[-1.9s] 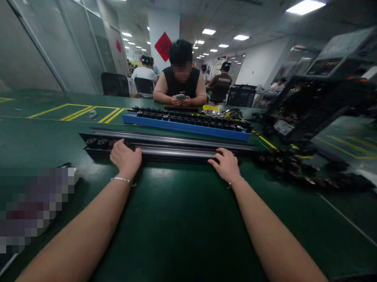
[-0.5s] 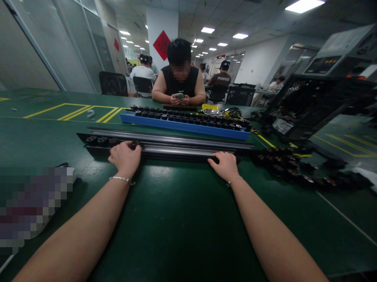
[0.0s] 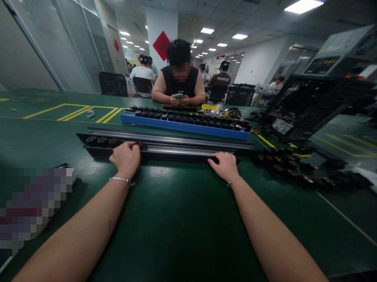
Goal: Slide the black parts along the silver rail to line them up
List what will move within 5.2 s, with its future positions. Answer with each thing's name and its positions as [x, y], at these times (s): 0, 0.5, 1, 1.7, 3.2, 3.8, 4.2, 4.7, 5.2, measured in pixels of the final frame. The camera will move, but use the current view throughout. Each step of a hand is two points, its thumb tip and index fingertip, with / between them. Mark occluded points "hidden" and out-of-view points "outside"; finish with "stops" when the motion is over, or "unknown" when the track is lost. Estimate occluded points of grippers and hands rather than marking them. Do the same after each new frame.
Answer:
small black plastic part: [142, 146] [145, 146] [149, 146] [153, 146] [161, 147] [166, 148] [167, 148] [170, 148] [173, 148]
left hand: [135, 146]/[135, 144] [136, 146]/[138, 145] [140, 146]/[143, 145] [144, 147]/[147, 145] [154, 149]/[157, 146] [158, 152]/[159, 143] [159, 153]/[161, 144] [161, 155]/[164, 146] [163, 158]/[168, 147]
right hand: [209, 159]/[211, 158] [209, 159]/[211, 159] [209, 159]/[211, 158] [209, 159]/[211, 158] [209, 159]/[211, 159] [209, 159]/[211, 158] [209, 159]/[211, 158] [209, 159]/[211, 158] [201, 159]/[201, 153]

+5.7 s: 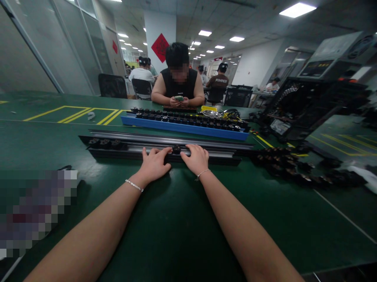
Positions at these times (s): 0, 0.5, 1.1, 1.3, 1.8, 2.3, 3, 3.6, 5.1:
small black plastic part: [177, 150] [181, 149] [182, 150] [182, 149] [184, 149] [191, 149] [195, 150] [199, 151] [206, 150]
right hand: [182, 153]/[185, 147] [177, 149]/[180, 148] [179, 150]/[181, 150] [179, 150]/[181, 150] [181, 150]/[183, 150] [189, 150]/[190, 150] [192, 151]/[194, 150] [198, 151]/[199, 151] [204, 152]/[206, 150]

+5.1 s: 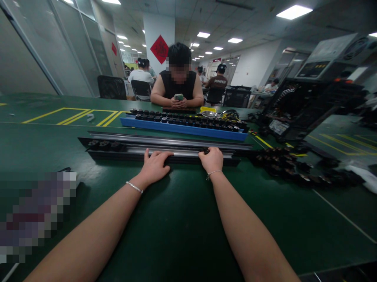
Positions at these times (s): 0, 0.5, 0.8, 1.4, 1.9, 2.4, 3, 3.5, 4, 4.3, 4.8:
small black plastic part: [206, 151] [214, 151] [214, 151] [218, 152] [224, 153] [226, 153] [229, 153] [231, 153] [235, 154] [237, 154] [241, 154]
right hand: [204, 153]/[206, 151] [211, 153]/[213, 152] [211, 153]/[213, 152] [216, 153]/[217, 153] [221, 153]/[223, 152] [223, 154]/[224, 152] [225, 154]/[226, 154] [227, 154]/[229, 153] [231, 154]/[234, 153] [232, 154]/[236, 153] [235, 155]/[239, 153]

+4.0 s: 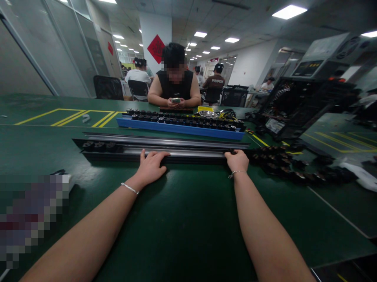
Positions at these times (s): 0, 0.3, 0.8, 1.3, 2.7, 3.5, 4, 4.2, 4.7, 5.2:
small black plastic part: [232, 153] [234, 153] [237, 153] [241, 154] hidden hidden hidden hidden hidden hidden
small black plastic part: [118, 149] [118, 149] [118, 149] [118, 149] [118, 149] [118, 149] [119, 148] [120, 148] [120, 148] [127, 147]
left hand: [163, 166]/[169, 155] [163, 166]/[169, 155] [163, 166]/[169, 155] [163, 166]/[169, 155] [154, 155]/[153, 145] [129, 150]/[123, 149] [130, 152]/[125, 148] [131, 152]/[126, 148] [132, 151]/[129, 148] [132, 153]/[136, 150]
right hand: [228, 154]/[231, 152] [229, 154]/[233, 152] [232, 154]/[235, 152] [235, 154]/[238, 153] [218, 154]/[216, 149] [208, 158]/[208, 158] stops

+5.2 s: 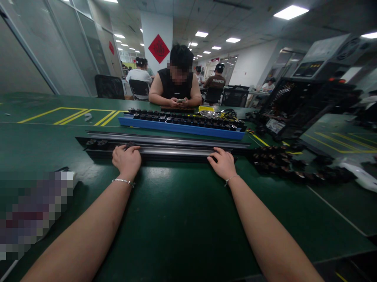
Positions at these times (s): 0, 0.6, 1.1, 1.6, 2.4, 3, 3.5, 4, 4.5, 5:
small black plastic part: [129, 146] [132, 147] [138, 147] [141, 147] [147, 147] [151, 148] [154, 147] [157, 148] [160, 148] [162, 148]
left hand: [134, 151]/[137, 148] [129, 150]/[124, 146] [131, 148]/[130, 147] [133, 148]/[133, 147] [138, 149]/[140, 149] [142, 150]/[146, 149] [145, 151]/[149, 149] [148, 152]/[151, 149] [151, 154]/[154, 149] [153, 155]/[156, 150]

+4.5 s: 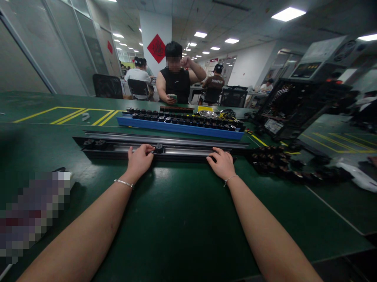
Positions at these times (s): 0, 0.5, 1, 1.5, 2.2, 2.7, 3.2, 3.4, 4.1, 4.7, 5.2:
small black plastic part: [159, 148] [161, 148] [163, 148] [165, 148] [167, 148] [170, 148] [172, 149] [172, 149] [174, 149] stops
left hand: [150, 154]/[153, 150] [152, 155]/[155, 150] [154, 157]/[157, 150] [155, 158]/[160, 151] [158, 160]/[162, 150] [160, 161]/[164, 151] [163, 162]/[166, 151] [164, 163]/[167, 150] [166, 166]/[170, 149] [165, 166]/[169, 153] [165, 166]/[169, 154]
right hand: [208, 157]/[208, 157] [208, 157]/[208, 157] [208, 157]/[208, 157] [208, 157]/[208, 158] [207, 157]/[208, 157] [205, 159]/[205, 156] [189, 164]/[184, 153] [187, 164]/[180, 152] [186, 162]/[177, 153] [189, 162]/[178, 153] [191, 161]/[180, 153]

